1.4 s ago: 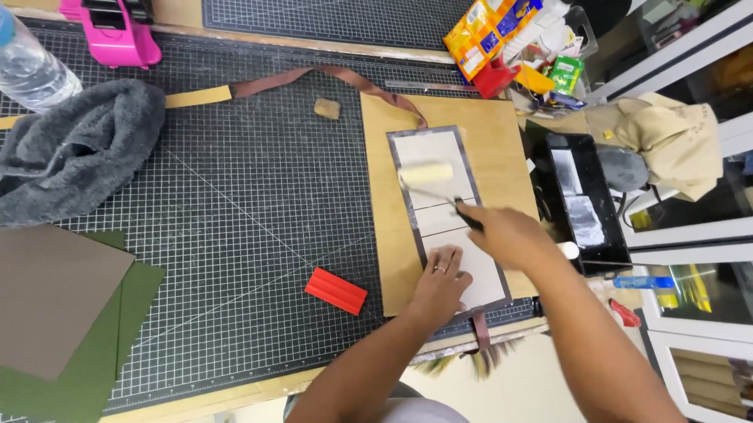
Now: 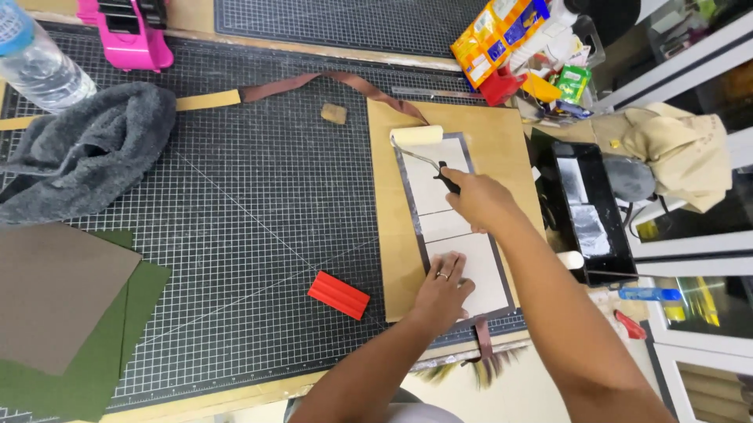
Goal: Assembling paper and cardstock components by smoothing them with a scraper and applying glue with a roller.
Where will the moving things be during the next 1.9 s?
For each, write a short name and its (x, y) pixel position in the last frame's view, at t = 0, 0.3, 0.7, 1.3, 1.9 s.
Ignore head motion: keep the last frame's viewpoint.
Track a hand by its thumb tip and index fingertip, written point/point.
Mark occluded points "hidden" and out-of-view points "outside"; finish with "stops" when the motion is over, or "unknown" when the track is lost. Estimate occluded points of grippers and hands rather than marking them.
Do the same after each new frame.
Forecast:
glue roller with black handle: (424, 154) (424, 157) (431, 185) (445, 222) (451, 237)
right hand: (454, 198)/(445, 177) (457, 198)/(449, 177) (466, 231)/(456, 207) (490, 274)/(476, 247) (498, 284)/(483, 256)

